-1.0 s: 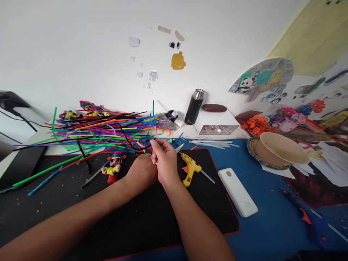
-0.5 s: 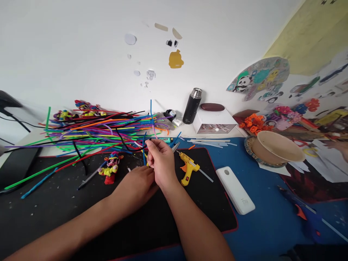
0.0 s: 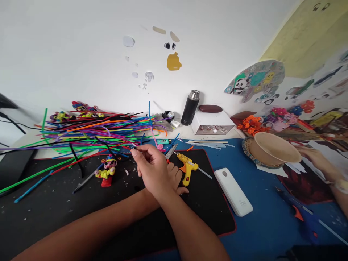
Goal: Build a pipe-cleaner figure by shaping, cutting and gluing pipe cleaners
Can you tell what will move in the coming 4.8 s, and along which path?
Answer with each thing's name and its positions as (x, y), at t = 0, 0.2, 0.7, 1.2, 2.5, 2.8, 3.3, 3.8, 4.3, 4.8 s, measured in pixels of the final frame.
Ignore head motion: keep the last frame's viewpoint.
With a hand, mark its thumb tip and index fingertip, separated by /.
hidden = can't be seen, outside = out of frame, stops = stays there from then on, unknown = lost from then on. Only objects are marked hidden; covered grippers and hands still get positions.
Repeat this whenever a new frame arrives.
black pipe cleaner: (110, 151) (110, 151) (110, 151) (110, 151) (99, 109) (108, 116) (111, 114) (114, 117) (126, 113) (139, 110)
short pink pipe cleaner piece: (134, 146) (132, 149) (131, 147) (142, 142) (138, 129) (142, 135) (145, 137) (146, 138) (142, 140) (132, 147)
left hand: (187, 188)/(177, 179) (184, 184)/(178, 178) (190, 182)/(185, 176) (178, 176)/(179, 176) (127, 132)/(131, 136) (129, 132)/(132, 137) (134, 137)/(135, 141) (135, 140)/(136, 142) (135, 137)/(132, 144) (134, 139)/(128, 147)
right hand: (132, 148)/(135, 153) (129, 152)/(131, 156) (130, 151)/(132, 156) (142, 145)/(145, 150) (135, 131)/(142, 138) (140, 138)/(143, 143) (144, 137)/(146, 141) (145, 137)/(147, 142) (140, 139)/(142, 144) (133, 150)/(134, 155)

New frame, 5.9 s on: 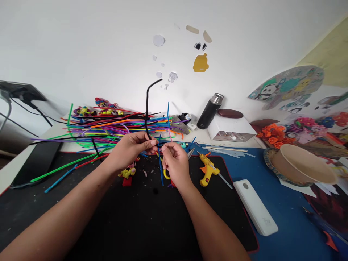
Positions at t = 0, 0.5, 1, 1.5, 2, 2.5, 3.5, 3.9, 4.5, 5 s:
black pipe cleaner: (147, 112) (164, 110) (151, 114) (149, 116) (158, 112) (144, 118) (154, 112) (139, 113) (148, 115) (138, 115)
short pink pipe cleaner piece: (162, 147) (155, 150) (160, 147) (161, 148) (156, 150) (160, 148) (153, 150) (161, 146) (155, 150) (158, 148)
right hand: (162, 145)/(163, 149) (157, 154)/(157, 159) (160, 146)/(160, 150) (161, 147)/(162, 151) (157, 154)/(157, 157) (160, 146)/(161, 147) (154, 153)/(154, 156) (162, 145)/(163, 148) (156, 152)/(157, 157) (159, 148)/(159, 149)

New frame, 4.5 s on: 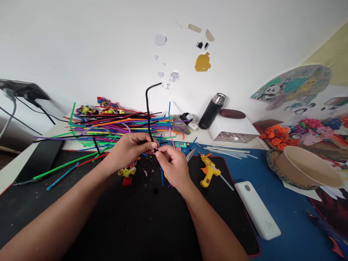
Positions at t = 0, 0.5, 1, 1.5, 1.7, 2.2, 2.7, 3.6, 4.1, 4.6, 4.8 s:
black pipe cleaner: (148, 115) (139, 115) (136, 119) (153, 115) (140, 114) (133, 123) (162, 119) (140, 122) (137, 117) (130, 127) (128, 127)
short pink pipe cleaner piece: (156, 150) (158, 148) (163, 147) (156, 151) (157, 149) (162, 147) (155, 153) (156, 150) (155, 150) (161, 147) (161, 147)
right hand: (157, 152)/(157, 157) (159, 148)/(160, 150) (163, 144)/(164, 149) (155, 153)/(157, 156) (159, 148)/(159, 152) (163, 144)/(165, 149) (154, 153)/(156, 159) (157, 150)/(158, 155) (156, 150)/(157, 154) (163, 146)/(162, 149) (162, 145)/(162, 148)

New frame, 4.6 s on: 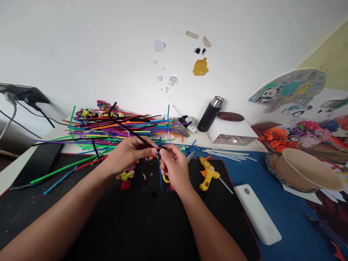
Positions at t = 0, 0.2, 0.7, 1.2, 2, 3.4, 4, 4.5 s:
black pipe cleaner: (128, 130) (126, 130) (151, 120) (133, 124) (132, 132) (93, 122) (89, 119) (85, 118)
red and yellow scissors: (189, 159) (189, 159) (189, 159) (189, 159) (189, 159) (175, 173) stops
short pink pipe cleaner piece: (160, 150) (159, 150) (153, 155) (153, 150) (161, 149) hidden hidden hidden
left hand: (161, 153)/(158, 151) (161, 152)/(157, 149) (157, 153)/(152, 157) (155, 143)/(150, 145) (158, 147)/(156, 145) (124, 125)/(130, 130) (112, 123)/(128, 129) (107, 122)/(124, 128)
right hand: (161, 149)/(161, 152) (161, 148)/(160, 151) (153, 157)/(155, 161) (156, 150)/(156, 153) (161, 148)/(161, 153) (172, 173)/(180, 172) (172, 172)/(178, 176) (172, 172)/(177, 176)

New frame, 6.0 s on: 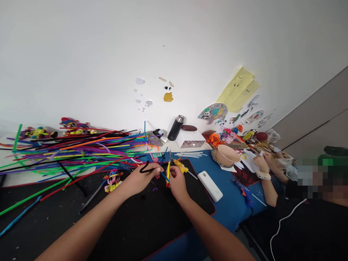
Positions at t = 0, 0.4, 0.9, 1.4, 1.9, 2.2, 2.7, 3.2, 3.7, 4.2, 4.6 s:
black pipe cleaner: (145, 170) (154, 181) (108, 146) (102, 143) (102, 142) (103, 142) (98, 141) (93, 139) (101, 141) (97, 139) (93, 139)
red and yellow scissors: (169, 168) (173, 162) (168, 162) (154, 173) (151, 176) (148, 176) (147, 174) (139, 172) (144, 170) (145, 177) (148, 175)
left hand: (162, 168)/(163, 173) (164, 183)/(162, 189) (136, 141)/(139, 146) (128, 138)/(134, 145) (127, 138)/(132, 139) (128, 140)/(133, 140) (121, 137)/(127, 139) (120, 135)/(124, 138) (126, 138)/(129, 140) (121, 136)/(124, 138) (118, 135)/(124, 138)
right hand: (166, 170)/(167, 171) (169, 163)/(171, 164) (167, 170)/(167, 168) (154, 188)/(151, 178) (153, 191)/(149, 181) (151, 193)/(146, 182) (157, 191)/(145, 180) (143, 187)/(139, 179) (150, 178)/(142, 178) (146, 181)/(134, 180) (149, 179)/(137, 178)

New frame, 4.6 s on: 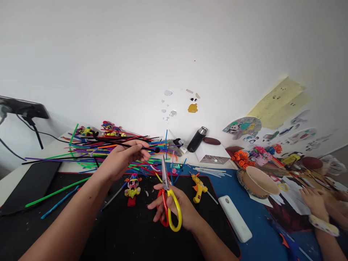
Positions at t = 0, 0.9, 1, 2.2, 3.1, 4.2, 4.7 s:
black pipe cleaner: (124, 145) (127, 148) (128, 148) (135, 152) (135, 152) (135, 159) (135, 159)
red and yellow scissors: (167, 190) (165, 186) (166, 185) (167, 188) (178, 186) (174, 179) (173, 174)
left hand: (145, 144)/(148, 147) (154, 153)/(154, 158) (155, 155)/(154, 160) (158, 163)/(158, 167) (144, 158)/(145, 160) (151, 170)/(155, 171) (154, 173)/(157, 175)
right hand: (167, 195)/(154, 189) (160, 189)/(153, 190) (161, 187)/(153, 190) (158, 189)/(158, 196) (172, 186)/(175, 195) (177, 184)/(179, 181) (171, 182)/(170, 184)

